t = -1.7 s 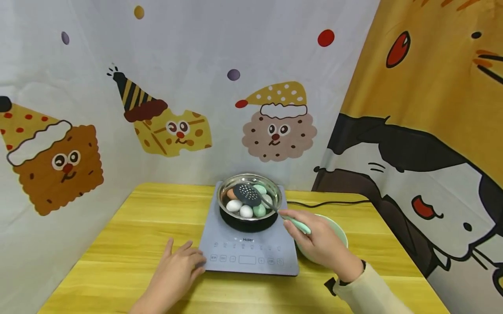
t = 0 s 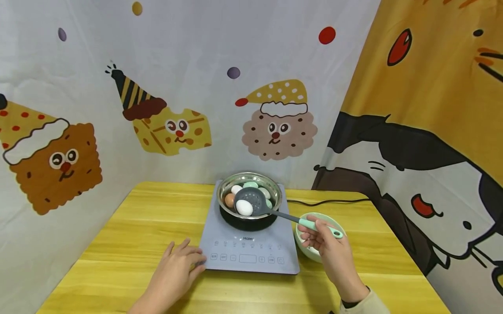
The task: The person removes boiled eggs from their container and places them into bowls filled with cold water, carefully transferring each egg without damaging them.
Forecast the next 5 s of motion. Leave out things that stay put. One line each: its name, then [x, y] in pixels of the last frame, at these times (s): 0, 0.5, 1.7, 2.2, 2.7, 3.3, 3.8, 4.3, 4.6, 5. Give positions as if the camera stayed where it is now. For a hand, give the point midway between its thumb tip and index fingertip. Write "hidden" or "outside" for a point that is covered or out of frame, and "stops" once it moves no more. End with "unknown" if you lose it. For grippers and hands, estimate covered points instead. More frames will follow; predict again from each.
slotted spoon with mint handle: [283, 215] [284, 214] [294, 214] [301, 214] [325, 219] [370, 243] [367, 249] [363, 249] [359, 250] [360, 244]
white egg: [244, 208] [244, 208] [254, 205] [260, 205] [280, 208] [324, 226] [323, 231] [321, 236] stops
right hand: [313, 218] [314, 217] [326, 218] [335, 217] [359, 222] [407, 252] [397, 261] [380, 273] [369, 282] [374, 269]

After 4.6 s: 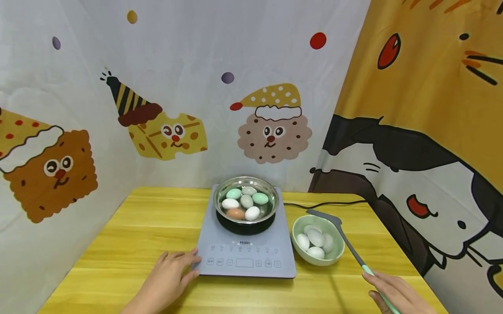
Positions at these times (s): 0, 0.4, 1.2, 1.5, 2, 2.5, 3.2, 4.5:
slotted spoon with mint handle: [354, 251] [355, 245] [288, 210] [286, 213] [286, 212] [276, 209] [288, 214] [308, 212]
white egg: [252, 213] [252, 213] [252, 213] [252, 213] [246, 215] [243, 213] [249, 211] [269, 204]
right hand: [364, 283] [369, 270] [307, 224] [306, 226] [310, 222] [306, 212] [320, 213] [339, 213]

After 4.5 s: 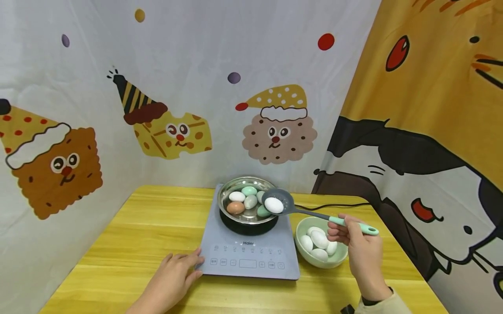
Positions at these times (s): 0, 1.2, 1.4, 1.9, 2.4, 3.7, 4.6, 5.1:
slotted spoon with mint handle: [313, 214] [370, 250] [363, 250] [356, 249] [361, 248] [266, 219] [273, 224] [278, 213]
white egg: [273, 205] [333, 231] [331, 232] [326, 229] stops
right hand: [345, 215] [398, 266] [385, 272] [369, 280] [382, 272] [279, 231] [292, 241] [305, 220]

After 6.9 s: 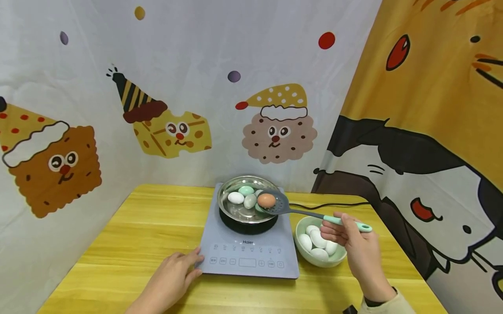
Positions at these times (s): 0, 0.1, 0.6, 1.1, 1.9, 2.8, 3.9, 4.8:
slotted spoon with mint handle: [307, 214] [312, 215] [367, 240] [384, 259] [374, 258] [367, 255] [274, 206] [271, 215]
brown egg: [266, 201] [270, 201] [318, 218] [336, 242] [332, 241] [332, 249] stops
pale grey egg: [250, 201] [250, 201] [250, 201] [250, 201] [250, 201] [250, 201] [250, 201] [243, 212]
right hand: [339, 214] [345, 216] [405, 244] [423, 264] [397, 266] [381, 269] [285, 216] [292, 229]

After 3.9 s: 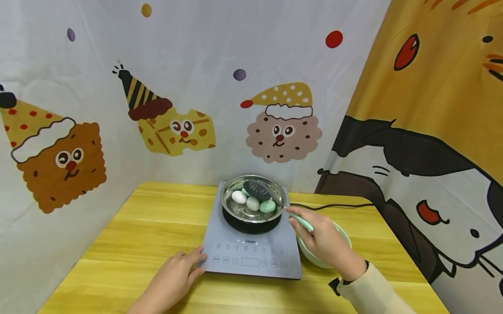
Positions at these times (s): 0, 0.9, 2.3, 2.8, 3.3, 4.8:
slotted spoon with mint handle: [278, 206] [276, 215] [272, 220] [284, 211] [317, 207] [363, 224]
pale grey egg: [252, 203] [247, 212] [245, 211] [244, 211] [269, 198] [309, 230]
right hand: [289, 216] [296, 230] [289, 238] [313, 209] [354, 210] [394, 244]

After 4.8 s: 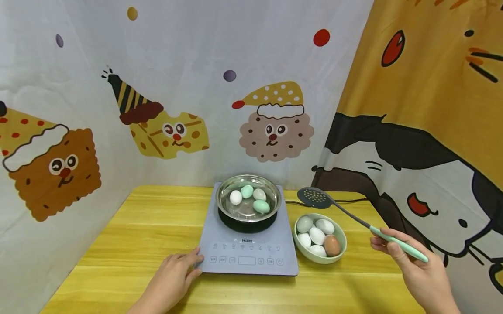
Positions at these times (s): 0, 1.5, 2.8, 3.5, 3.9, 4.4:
slotted spoon with mint handle: [356, 219] [279, 210] [281, 208] [290, 214] [292, 213] [314, 216]
mint green egg: [261, 207] [247, 216] [239, 211] [246, 205] [248, 206] [267, 206]
right hand: [386, 237] [305, 213] [310, 206] [324, 213] [325, 213] [350, 215]

